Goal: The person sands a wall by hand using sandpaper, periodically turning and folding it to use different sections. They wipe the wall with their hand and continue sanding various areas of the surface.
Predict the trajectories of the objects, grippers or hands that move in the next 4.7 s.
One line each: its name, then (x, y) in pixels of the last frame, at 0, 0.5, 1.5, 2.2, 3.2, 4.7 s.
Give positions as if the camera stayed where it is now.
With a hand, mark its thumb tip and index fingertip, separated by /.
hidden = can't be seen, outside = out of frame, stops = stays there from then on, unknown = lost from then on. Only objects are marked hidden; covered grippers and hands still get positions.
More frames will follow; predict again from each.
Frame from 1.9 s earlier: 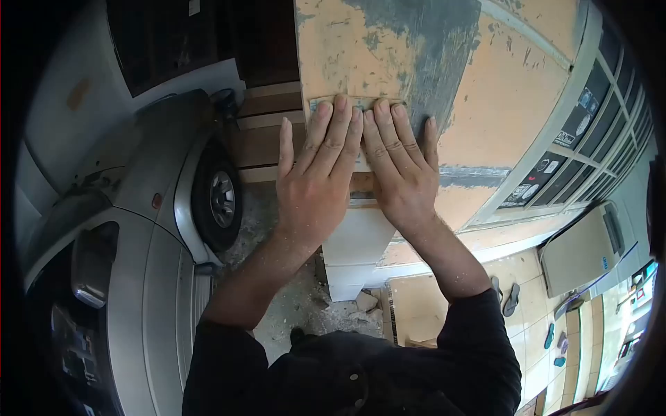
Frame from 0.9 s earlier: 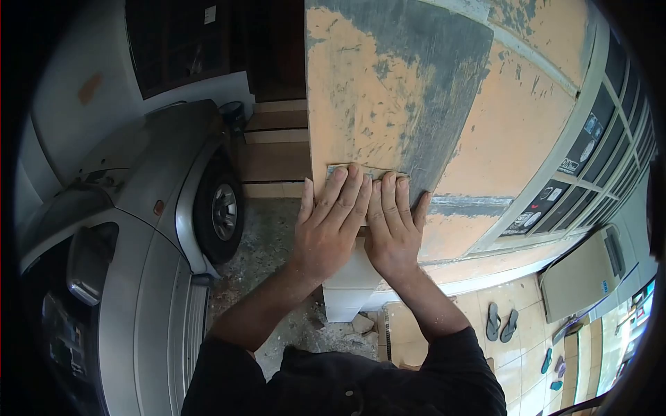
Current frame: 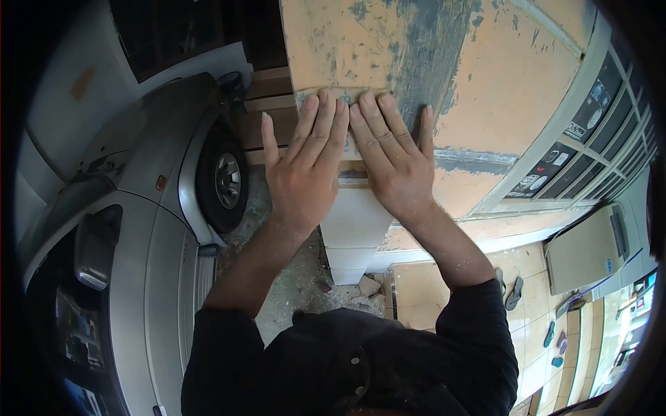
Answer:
sandpaper sheet: (348, 123) (345, 167) (357, 173) outside hidden (343, 32)
left hand: (332, 139)/(342, 106) (334, 175)/(343, 148) (343, 175)/(353, 151) (312, 40)/outside (325, 60)/(372, 13) (305, 58)/(337, 7)
right hand: (365, 139)/(351, 106) (353, 175)/(345, 151) (367, 185)/(361, 162) (364, 25)/outside (404, 51)/(384, 12) (358, 47)/outside

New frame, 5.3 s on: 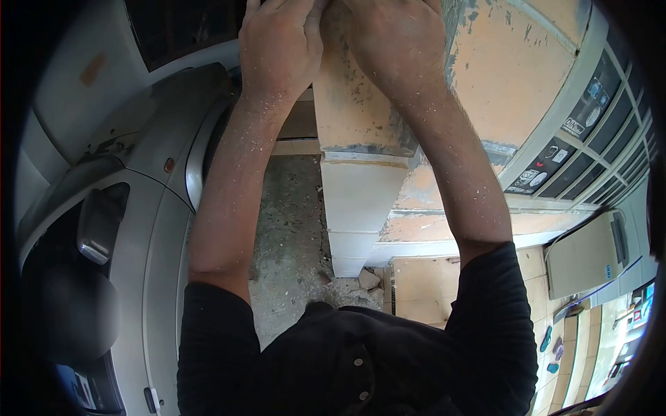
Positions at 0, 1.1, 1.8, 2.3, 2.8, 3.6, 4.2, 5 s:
sandpaper sheet: hidden (389, 15) (370, 144) (372, 162) (378, 137) hidden hidden (372, 54)
left hand: (314, 4)/outside (374, 22)/outside (357, 142)/(369, 119) (360, 161)/(370, 143) (363, 149)/(377, 126) outside (337, 17)/outside (350, 71)/(366, 33)
right hand: outside (404, 39)/(391, 4) (380, 155)/(370, 134) (382, 166)/(372, 152) (391, 149)/(381, 129) (369, 1)/outside (360, 17)/outside (386, 72)/(373, 38)

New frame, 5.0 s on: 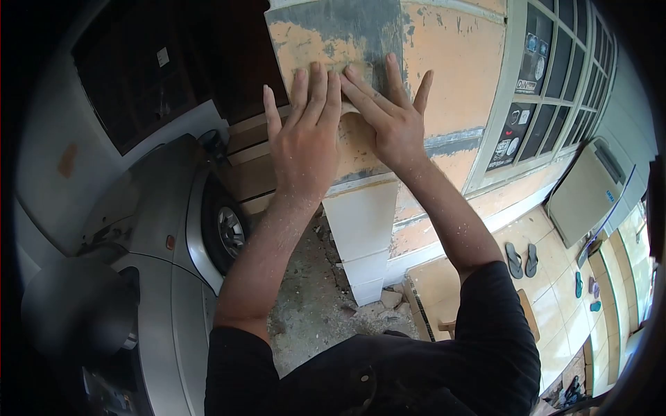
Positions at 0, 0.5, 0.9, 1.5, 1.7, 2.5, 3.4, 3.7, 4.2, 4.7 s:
sandpaper sheet: (341, 94) (366, 184) (360, 27) (345, 70) (353, 117) (381, 154) (356, 54) (343, 98) (330, 59) (334, 114)
left hand: (328, 113)/(332, 77) (355, 192)/(361, 169) (343, 54)/(356, 15) (329, 93)/(336, 59) (335, 124)/(342, 95) (374, 164)/(377, 142) (342, 70)/(347, 39) (325, 112)/(333, 81) (306, 83)/(312, 51) (322, 128)/(327, 101)
right hand: (356, 105)/(338, 80) (378, 189)/(366, 174) (377, 48)/(362, 15) (370, 79)/(346, 54) (371, 115)/(352, 92) (399, 149)/(381, 140) (371, 61)/(354, 37) (367, 103)/(346, 90) (357, 85)/(336, 63) (356, 120)/(337, 98)

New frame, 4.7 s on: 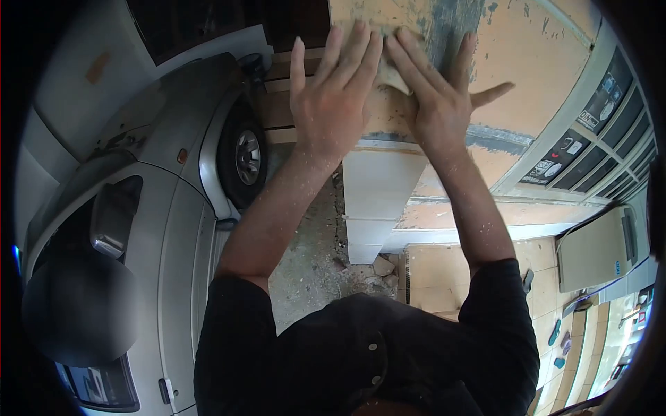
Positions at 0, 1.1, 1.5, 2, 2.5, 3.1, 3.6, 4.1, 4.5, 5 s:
sandpaper sheet: (382, 62) (392, 111) (395, 125) (407, 138) (456, 214) (479, 241) (467, 237) (462, 232) (470, 227) (408, 230)
left hand: (363, 73)/(377, 46) (396, 5)/outside (379, 132)/(393, 111) (390, 146)/(404, 125) (425, 148)/(400, 101) (466, 68)/(437, 7) (404, 81)/(354, 32) (450, 65)/(439, 2) (447, 224)/(458, 220) (396, 216)/(402, 218)
right hand: (405, 77)/(390, 46) (455, 2)/outside (415, 133)/(397, 114) (423, 150)/(409, 125) (475, 212)/(462, 208) (499, 236)/(488, 233) (488, 231)/(474, 225) (475, 235)/(467, 226) (485, 228)/(473, 214) (435, 238)/(417, 244)

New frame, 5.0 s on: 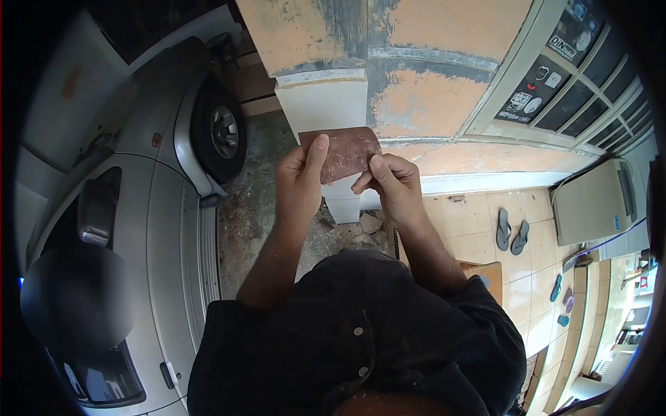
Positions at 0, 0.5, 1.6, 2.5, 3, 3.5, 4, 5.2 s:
sandpaper sheet: (341, 154) (295, 171) (291, 68) outside outside outside outside (338, 155)
left hand: (319, 137)/(334, 143) (283, 177)/(285, 165) (289, 97)/(285, 55) outside outside outside outside (168, 150)/(235, 105)
right hand: (376, 161)/(358, 170) (321, 151)/(307, 171) (322, 45)/(328, 43) outside outside outside outside (364, 152)/(356, 144)

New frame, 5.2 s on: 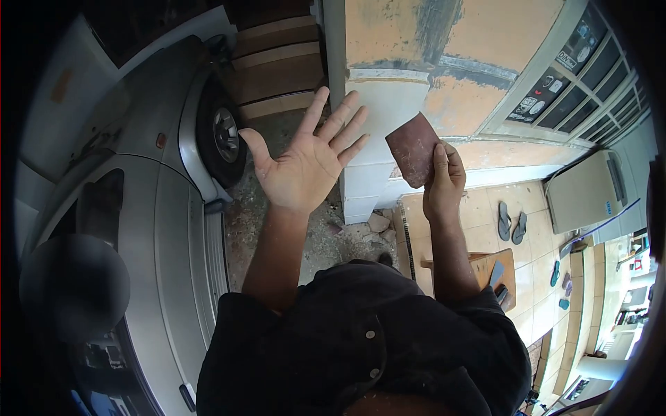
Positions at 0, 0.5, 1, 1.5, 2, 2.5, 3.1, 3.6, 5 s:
sandpaper sheet: (413, 150) (397, 159) (386, 152) (394, 171) (403, 162) (382, 127) (397, 107) (410, 114) (379, 73)
left hand: (241, 130)/(330, 90) (248, 147)/(321, 113) (364, 174)/(362, 151) (372, 174)/(376, 177) (377, 168)/(381, 159) (362, 116)/(368, 106) (399, 147)/(399, 129) (395, 121)/(404, 104) (367, 80)/(378, 62)
right hand: (439, 148)/(428, 141) (424, 162)/(409, 153) (409, 162)/(398, 160) (406, 167)/(388, 159) (411, 161)/(396, 152) (382, 142)/(376, 121) (421, 94)/(432, 74) (434, 116)/(448, 85) (400, 76)/(383, 60)

